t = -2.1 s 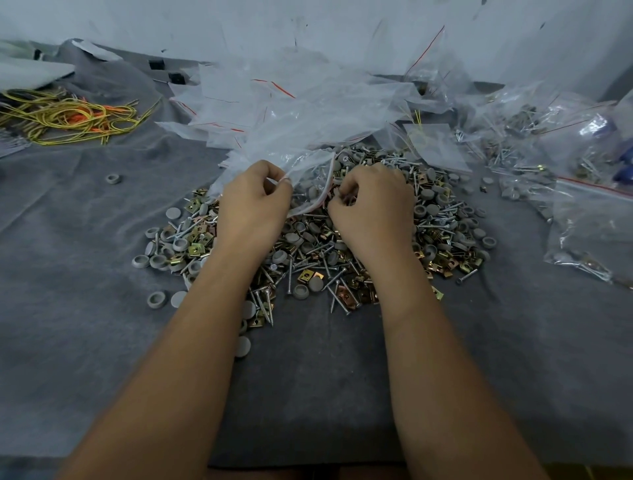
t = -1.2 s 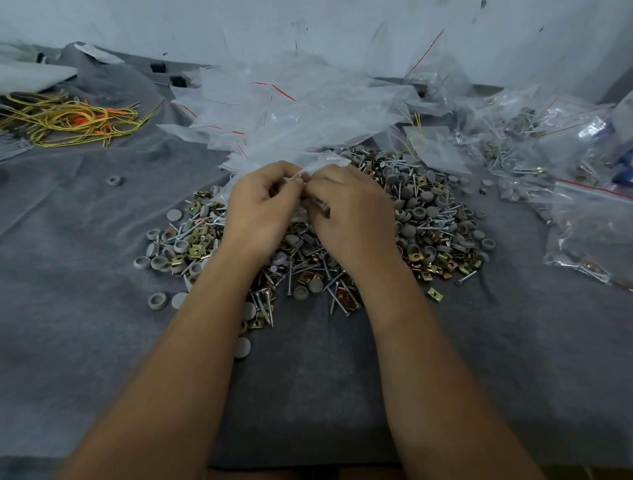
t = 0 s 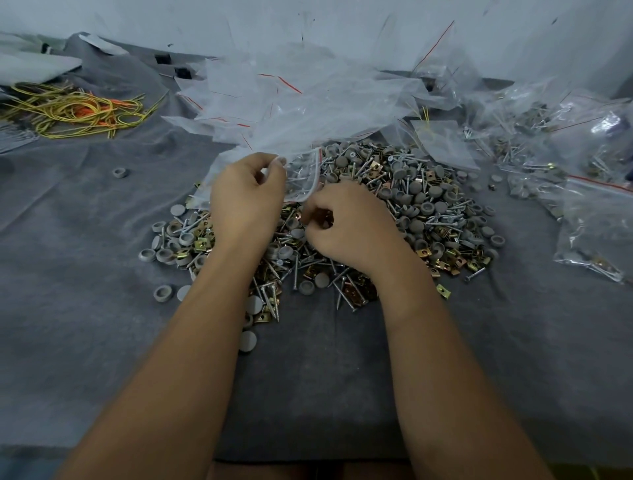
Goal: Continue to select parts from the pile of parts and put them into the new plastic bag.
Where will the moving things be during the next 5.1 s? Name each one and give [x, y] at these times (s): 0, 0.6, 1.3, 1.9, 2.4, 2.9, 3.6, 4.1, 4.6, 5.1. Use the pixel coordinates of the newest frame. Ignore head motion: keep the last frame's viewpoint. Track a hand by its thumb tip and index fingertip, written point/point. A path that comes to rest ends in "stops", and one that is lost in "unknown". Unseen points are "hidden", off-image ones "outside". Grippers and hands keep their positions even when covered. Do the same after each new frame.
clear zip bag with red seal: [283, 175] [289, 177] [291, 177] [301, 173] [286, 166] [294, 172] [296, 173] [300, 172] [312, 170] [282, 152]
silver screw: hidden [297, 226] [303, 203] [315, 187] hidden hidden hidden hidden hidden hidden
silver screw: hidden hidden hidden hidden hidden hidden [364, 173] [326, 173] hidden hidden
left hand: [272, 159]/[285, 157] [283, 163]/[293, 168] [283, 163]/[293, 168] [309, 164]/[324, 171] [270, 152]/[284, 154] [280, 159]/[293, 164] [283, 159]/[299, 164] [295, 160]/[307, 169] [323, 169]/[332, 164] [260, 152]/[275, 141]
right hand: [307, 223]/[300, 225] [298, 221]/[296, 225] [304, 203]/[311, 213] [315, 182]/[310, 177] [398, 171]/[402, 142] [389, 184]/[383, 164] [380, 179]/[366, 161] [330, 175]/[329, 164] [318, 175]/[318, 167] [356, 170]/[349, 136]

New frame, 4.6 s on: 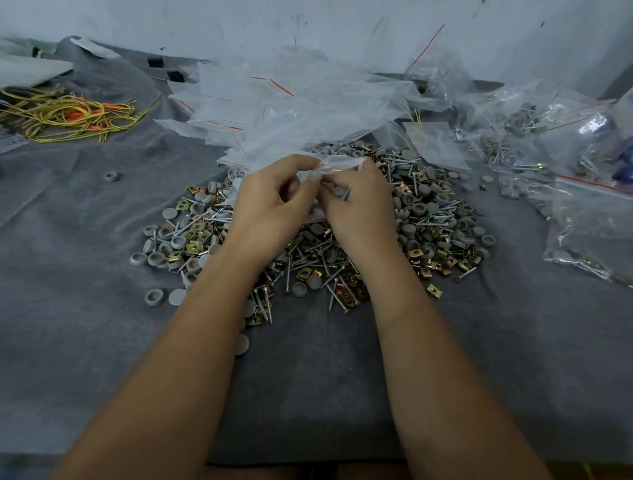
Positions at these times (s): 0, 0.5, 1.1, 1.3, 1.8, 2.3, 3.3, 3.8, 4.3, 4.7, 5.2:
clear zip bag with red seal: [303, 172] [273, 155] [276, 159] [276, 159] [277, 160] [280, 162] [296, 168] [292, 173] [294, 175] stops
silver screw: hidden hidden hidden [283, 225] [286, 228] [284, 230] [308, 183] hidden hidden hidden hidden
silver screw: hidden hidden hidden hidden hidden hidden hidden hidden hidden [354, 168] [313, 186]
left hand: [314, 172]/[323, 166] [252, 155]/[266, 143] [257, 159]/[271, 149] [256, 158]/[270, 150] [259, 159]/[273, 152] [260, 159]/[276, 154] [295, 165]/[308, 167] [271, 163]/[289, 160] [276, 163]/[294, 163] [277, 166]/[295, 165] [288, 166]/[300, 166]
right hand: [309, 177]/[309, 169] [347, 171]/[339, 138] [295, 217]/[277, 200] [288, 224]/[277, 210] [297, 221]/[293, 221] [282, 229]/[281, 226] [305, 183]/[304, 164] [391, 174]/[389, 149] [377, 184]/[368, 172] [363, 169]/[357, 154] [318, 191]/[318, 188]

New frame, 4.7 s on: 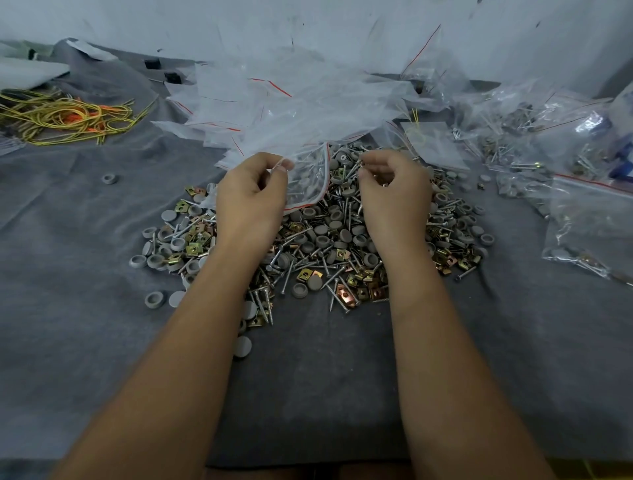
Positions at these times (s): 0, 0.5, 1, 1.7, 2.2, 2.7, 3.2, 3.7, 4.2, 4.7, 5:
silver screw: [353, 168] [312, 187] hidden hidden hidden hidden hidden hidden hidden hidden hidden
silver screw: hidden hidden hidden hidden hidden [347, 179] [314, 175] hidden hidden hidden hidden
left hand: [276, 167]/[294, 166] [287, 167]/[299, 166] [277, 163]/[292, 162] [264, 160]/[282, 157] [267, 161]/[284, 159] [270, 163]/[288, 162] [288, 164]/[298, 169] [293, 164]/[308, 166] [267, 158]/[283, 157] [273, 160]/[288, 160] [273, 162]/[288, 162]
right hand: [362, 169]/[356, 155] [317, 192]/[318, 188] [331, 166]/[330, 161] [374, 180]/[365, 167] [340, 180]/[342, 157] [359, 172]/[349, 164] [313, 175]/[317, 162] [312, 175]/[312, 171] [369, 173]/[363, 156] [342, 196]/[344, 180] [342, 196]/[342, 191]

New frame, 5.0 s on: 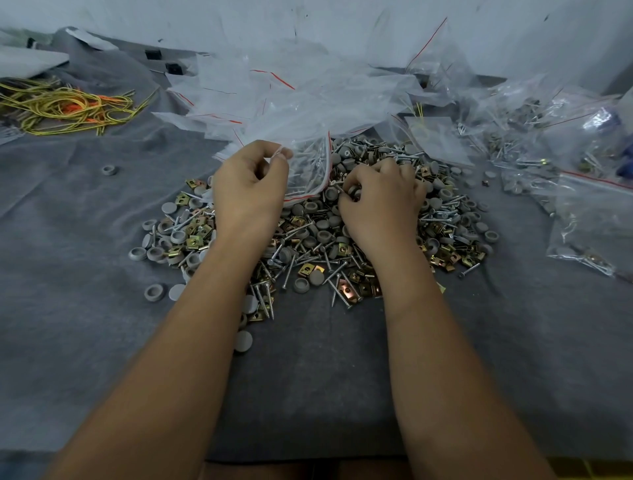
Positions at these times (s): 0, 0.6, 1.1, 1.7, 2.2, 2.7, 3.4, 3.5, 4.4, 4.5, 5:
clear zip bag with red seal: [295, 167] [300, 175] [301, 173] [295, 168] [296, 171] [297, 174] [294, 167] [295, 166] [260, 121] [286, 160] [286, 162]
silver screw: [341, 191] [314, 182] hidden hidden hidden hidden hidden hidden hidden hidden hidden
silver screw: hidden hidden hidden hidden [354, 162] [318, 184] hidden hidden hidden hidden hidden
left hand: [276, 154]/[291, 154] [297, 161]/[306, 168] [289, 157]/[302, 164] [280, 155]/[289, 160] [283, 160]/[293, 168] [287, 160]/[295, 168] [305, 167]/[312, 176] [303, 164]/[311, 175] [240, 128]/[254, 128] [275, 149]/[286, 157] [280, 163]/[291, 170]
right hand: [345, 190]/[345, 185] [321, 185]/[320, 183] [348, 152]/[343, 161] [348, 192]/[344, 169] [353, 163]/[352, 159] [326, 183]/[322, 177] [314, 187]/[310, 180] [304, 185]/[302, 178] [285, 216]/[294, 215] [285, 219]/[297, 217] [283, 222]/[295, 221]

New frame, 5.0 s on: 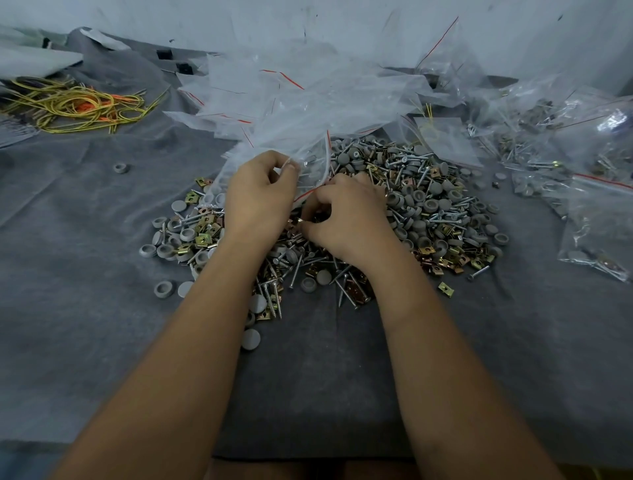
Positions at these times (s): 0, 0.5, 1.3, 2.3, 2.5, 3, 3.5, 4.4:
clear zip bag with red seal: [295, 161] [293, 158] [301, 168] [298, 162] [298, 162] [301, 168] [303, 172] [298, 161]
brass clip nut: [300, 223] [319, 184] hidden hidden hidden hidden hidden hidden
brass clip nut: hidden hidden hidden [348, 186] [349, 174] [317, 176] hidden hidden
left hand: [288, 162]/[299, 170] [285, 157]/[296, 167] [295, 158]/[304, 173] [286, 157]/[298, 168] [289, 156]/[300, 170] [303, 165]/[309, 178] [301, 159]/[310, 175] [285, 154]/[294, 170]
right hand: [291, 221]/[303, 221] [325, 191]/[318, 176] [361, 159]/[356, 154] [351, 183]/[348, 182] [352, 174]/[349, 173] [320, 177]/[318, 166] [326, 172]/[314, 161] [349, 191]/[342, 175]

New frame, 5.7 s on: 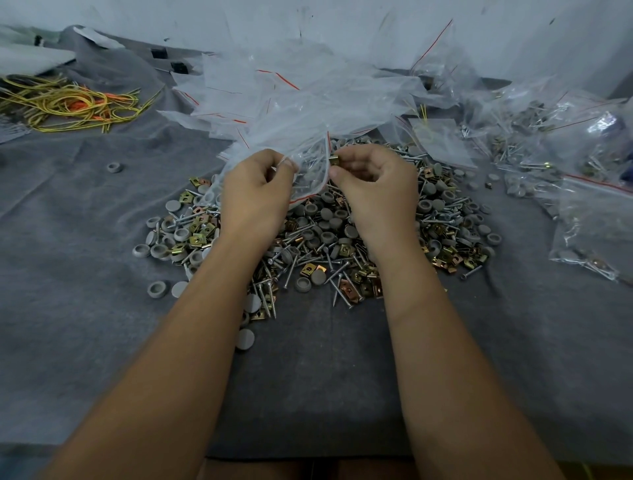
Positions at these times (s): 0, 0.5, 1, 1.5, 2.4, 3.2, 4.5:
brass clip nut: hidden hidden hidden [339, 197] [333, 155] hidden hidden
right hand: [330, 169]/[335, 153] [307, 175]/[300, 162] [385, 173]/[376, 146] [342, 198]/[338, 183] [338, 160]/[335, 149] [377, 173]/[358, 151] [347, 204]/[346, 192]

